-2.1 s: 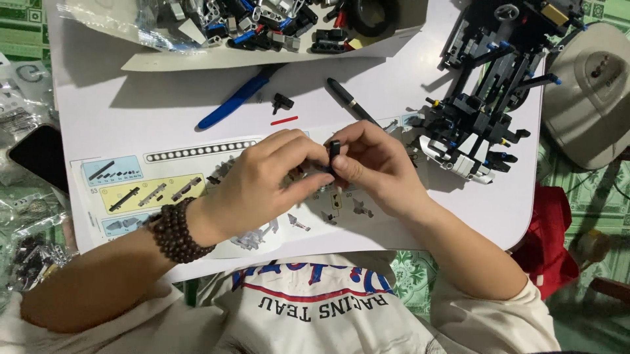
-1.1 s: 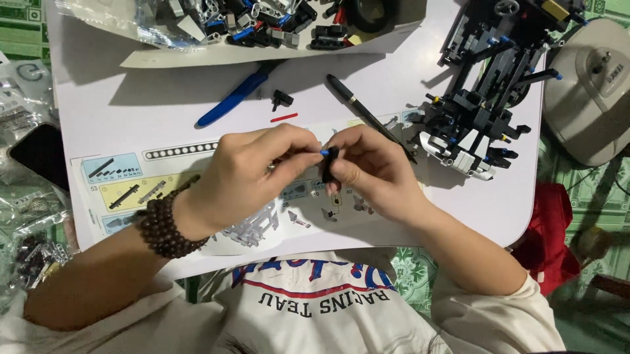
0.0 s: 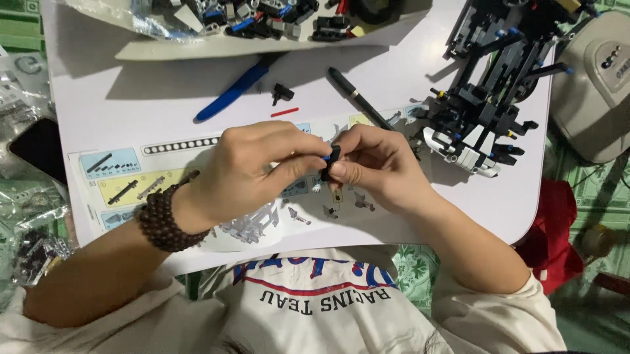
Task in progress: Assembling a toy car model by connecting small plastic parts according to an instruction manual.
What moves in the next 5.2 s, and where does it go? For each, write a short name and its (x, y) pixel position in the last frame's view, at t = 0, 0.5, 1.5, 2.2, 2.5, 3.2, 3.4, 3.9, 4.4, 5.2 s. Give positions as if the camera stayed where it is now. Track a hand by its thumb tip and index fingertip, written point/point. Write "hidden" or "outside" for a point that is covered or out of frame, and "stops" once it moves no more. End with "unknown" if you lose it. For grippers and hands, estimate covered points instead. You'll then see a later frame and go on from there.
short black beam: (331, 162) (343, 153) (349, 134) (343, 143) (342, 150) (341, 155) (345, 139) (337, 146) (338, 151) (286, 95)
small blue pin: (328, 158) (339, 145) (353, 126) (344, 135) (342, 141) (341, 150) (349, 129) (345, 139) (347, 143) (291, 84)
left hand: (322, 164)/(329, 152) (321, 152)/(334, 123) (319, 139)/(331, 134) (327, 145)/(324, 146) (331, 156)/(327, 158) (335, 175)/(331, 172) (326, 177)/(331, 144) (333, 154)/(330, 129) (336, 160)/(328, 140) (269, 102)/(274, 93)
right hand: (335, 171)/(335, 166) (349, 161)/(347, 156) (353, 140)/(347, 125) (341, 151)/(342, 133) (342, 156)/(338, 142) (340, 167)/(334, 151) (351, 147)/(339, 112) (343, 152)/(340, 145) (345, 155)/(340, 163) (316, 170)/(311, 164)

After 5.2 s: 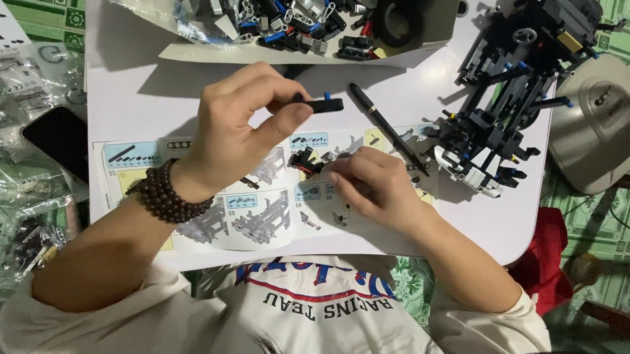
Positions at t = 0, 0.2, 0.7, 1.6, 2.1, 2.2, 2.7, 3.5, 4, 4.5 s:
short black beam: (321, 106) (321, 119) (330, 136) (293, 95) (293, 92) (297, 95) (324, 114) (332, 126) (332, 136) (318, 111)
small blue pin: (327, 96) (327, 111) (333, 129) (298, 83) (296, 82) (299, 84) (329, 109) (336, 119) (337, 128) (317, 103)
tiny gray piece: hidden hidden hidden hidden hidden hidden (333, 142) (347, 137) (350, 139) (346, 146)
left hand: (307, 110)/(309, 103) (317, 124)/(308, 111) (322, 142)/(311, 127) (282, 110)/(279, 88) (286, 111)/(276, 88) (288, 118)/(278, 92) (314, 119)/(307, 115) (326, 134)/(335, 123) (322, 144)/(334, 134) (308, 119)/(321, 92)
right hand: (334, 178)/(329, 172) (323, 200)/(358, 183) (339, 170)/(355, 169) (295, 100)/(308, 102) (289, 108)/(310, 112) (299, 113)/(299, 108) (341, 145)/(338, 140) (354, 148)/(354, 144) (356, 156)/(350, 149) (353, 163)/(348, 155)

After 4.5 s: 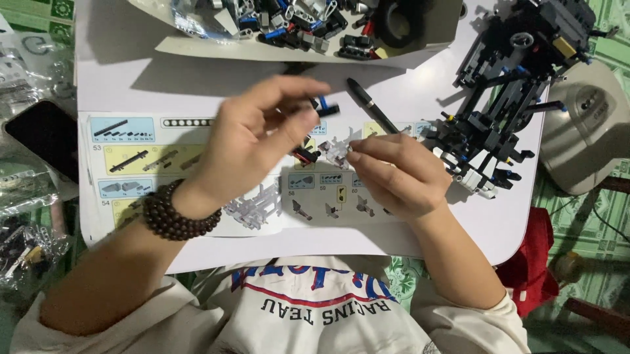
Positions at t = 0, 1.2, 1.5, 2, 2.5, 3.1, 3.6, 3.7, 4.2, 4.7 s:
short black beam: (324, 112) (336, 162) (335, 174) (337, 172) (332, 143) (331, 146) (334, 156) (333, 149) (295, 98) (292, 97)
small blue pin: (323, 103) (330, 156) (332, 170) (333, 168) (335, 136) (338, 142) (338, 153) (336, 144) (294, 87) (290, 87)
tiny gray piece: (349, 148) (344, 161) (344, 174) hidden hidden hidden hidden hidden (305, 99) (303, 98)
left hand: (314, 120)/(327, 92) (334, 166)/(330, 162) (335, 183)/(333, 176) (333, 178)/(335, 170) (326, 142)/(329, 121) (333, 154)/(329, 149) (333, 159)/(328, 160) (330, 151)/(327, 152) (284, 89)/(283, 92) (282, 85)/(280, 93)
right hand: (358, 165)/(352, 156) (354, 177)/(341, 170) (349, 187)/(351, 177) (347, 163)/(343, 161) (346, 149)/(343, 141) (345, 163)/(341, 144) (342, 171)/(344, 156) (343, 162)/(341, 148) (299, 112)/(309, 107) (308, 109)/(306, 115)

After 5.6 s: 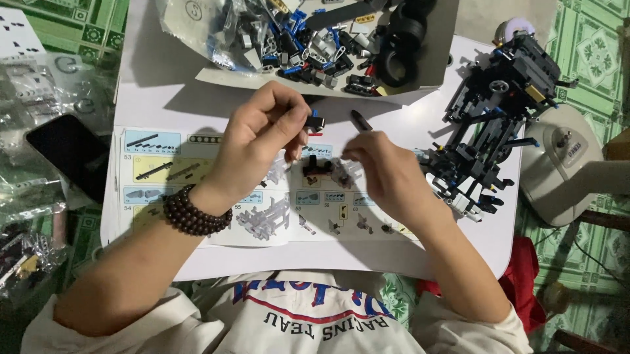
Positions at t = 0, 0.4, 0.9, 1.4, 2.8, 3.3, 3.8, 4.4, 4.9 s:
short black beam: (313, 122) (315, 122) (323, 131) (322, 136) (336, 141) (327, 126) (320, 118) (322, 121) (337, 166)
small blue pin: (315, 113) (316, 114) (323, 124) (324, 128) (345, 144) (335, 126) (328, 115) (328, 114) (345, 167)
black connector block with pin: (321, 126) (321, 126) (321, 126) (321, 126) (321, 126) (321, 126) (321, 126) (336, 147) (349, 165)
thin red axle: (315, 135) (315, 135) hidden hidden (364, 148) (345, 167) (348, 168) hidden hidden
tiny gray piece: (323, 123) (325, 128) (328, 134) (331, 140) hidden hidden hidden hidden hidden
left hand: (302, 108)/(310, 114) (304, 108)/(308, 113) (313, 119)/(316, 126) (314, 124)/(317, 128) (333, 146)/(338, 135) (321, 132)/(323, 120) (314, 123)/(316, 104) (314, 121)/(322, 109) (334, 166)/(343, 166)
right hand: (352, 154)/(345, 146) (364, 158)/(361, 156) (341, 155)/(335, 151) (324, 141)/(316, 136) (372, 154)/(363, 146) (350, 163)/(346, 160) (361, 173)/(358, 168) (322, 132)/(325, 127) (349, 175)/(347, 161)

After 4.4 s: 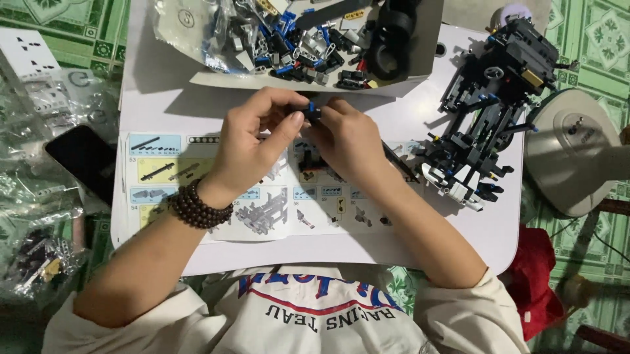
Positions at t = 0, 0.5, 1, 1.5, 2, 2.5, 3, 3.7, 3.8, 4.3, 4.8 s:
short black beam: (307, 113) (325, 156) (329, 175) (322, 179) (324, 175) (327, 159) (329, 167) stops
small blue pin: (312, 106) (333, 157) (334, 174) (329, 183) (328, 176) hidden hidden hidden hidden hidden (337, 173)
black connector block with pin: (323, 141) (335, 156) (340, 165) (332, 173) (337, 169) (343, 161) (341, 167) (342, 165) (343, 165) (344, 171) (356, 158)
left hand: (299, 114)/(307, 102) (322, 157)/(331, 157) (320, 169)/(337, 145) (315, 170)/(341, 145) (318, 164)/(340, 143) (333, 168)/(339, 156) (337, 175)/(338, 161) (337, 170)/(336, 160) (336, 170)/(336, 159) (339, 178)/(338, 166) (337, 176)/(337, 166)
right hand: (315, 126)/(317, 121) (340, 166)/(336, 152) (343, 173)/(351, 164) (339, 180)/(342, 171) (341, 175)/(349, 164) (348, 165)/(358, 156) (341, 171)/(356, 163) (345, 167)/(362, 171) (345, 169)/(365, 175) (342, 177)/(361, 175) (356, 163)/(374, 156)

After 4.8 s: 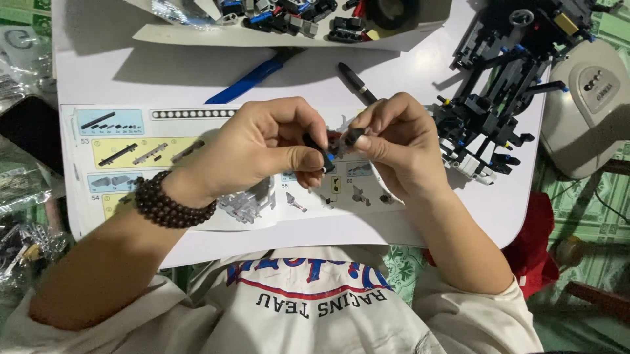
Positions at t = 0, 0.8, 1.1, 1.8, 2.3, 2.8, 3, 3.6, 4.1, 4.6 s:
short black beam: (318, 149) (321, 152) (320, 152) (323, 140) (320, 140) (323, 142) (324, 142) (305, 126) (299, 119) (312, 141)
black connector block with pin: (353, 137) (339, 153) (338, 153) (340, 142) (339, 134) (340, 142) (341, 143) (319, 122) (317, 112) (331, 138)
thin red axle: hidden hidden hidden hidden hidden hidden hidden (382, 151) (366, 132) (351, 112)
left hand: (329, 160)/(329, 146) (333, 161)/(335, 147) (333, 160)/(332, 146) (332, 158)/(330, 132) (328, 152)/(326, 130) (328, 147)/(328, 138) (328, 147)/(330, 141) (313, 131)/(327, 101) (312, 122)/(324, 84) (325, 146)/(337, 120)
right hand: (353, 140)/(374, 130) (340, 157)/(363, 146) (337, 156)/(362, 147) (358, 146)/(367, 116) (332, 157)/(334, 139) (340, 160)/(342, 141) (341, 162)/(344, 140) (347, 144)/(344, 121) (344, 135)/(338, 131) (373, 134)/(345, 132)

